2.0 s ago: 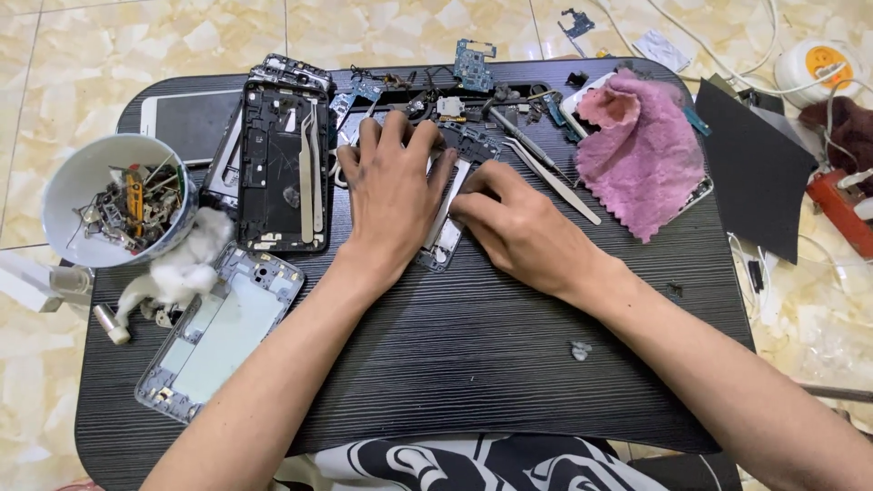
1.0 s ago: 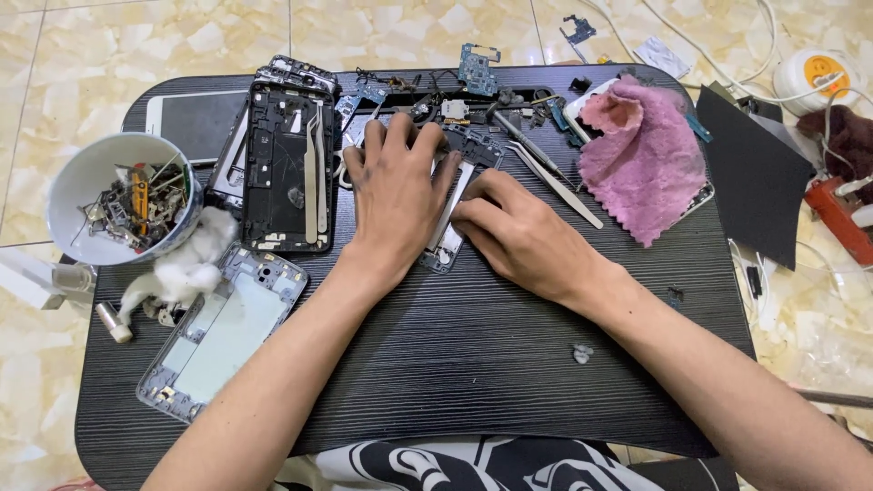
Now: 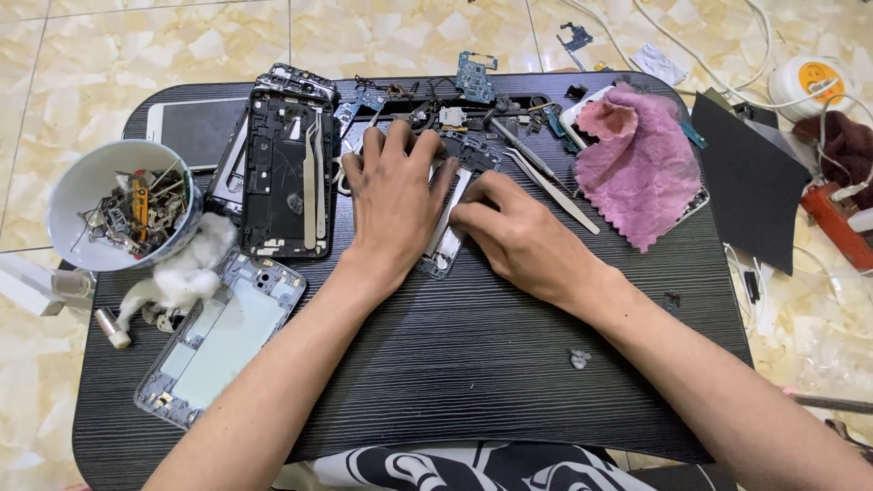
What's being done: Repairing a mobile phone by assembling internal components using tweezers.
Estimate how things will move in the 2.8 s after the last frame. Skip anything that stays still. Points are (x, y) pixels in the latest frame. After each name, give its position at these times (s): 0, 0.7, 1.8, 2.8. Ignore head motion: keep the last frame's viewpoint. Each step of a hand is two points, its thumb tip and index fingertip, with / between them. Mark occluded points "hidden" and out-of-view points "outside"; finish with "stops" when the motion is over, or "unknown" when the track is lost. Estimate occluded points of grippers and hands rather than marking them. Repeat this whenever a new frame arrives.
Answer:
right hand: (462, 217)/(448, 218) (461, 226)/(450, 223) (476, 239)/(458, 236) (461, 244)/(447, 234)

